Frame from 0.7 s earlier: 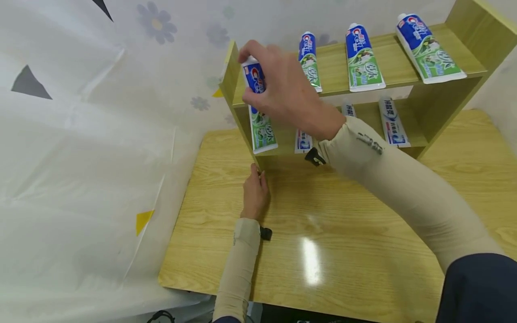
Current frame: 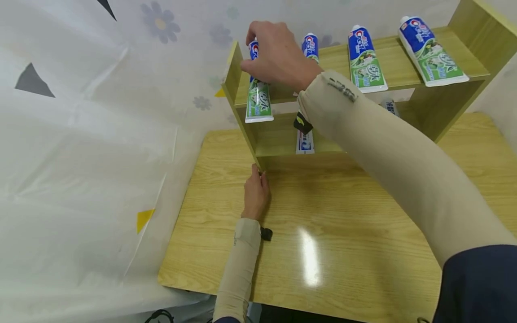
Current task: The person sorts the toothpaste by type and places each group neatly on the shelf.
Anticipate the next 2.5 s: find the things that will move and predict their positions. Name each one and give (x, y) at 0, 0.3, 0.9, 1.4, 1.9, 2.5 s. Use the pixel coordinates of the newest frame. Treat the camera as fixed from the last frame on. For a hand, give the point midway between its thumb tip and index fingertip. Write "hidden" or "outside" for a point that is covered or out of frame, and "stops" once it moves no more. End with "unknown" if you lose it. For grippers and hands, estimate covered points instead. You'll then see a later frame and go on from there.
blue and green toothpaste tube: (258, 82) (257, 78) (258, 72) stops

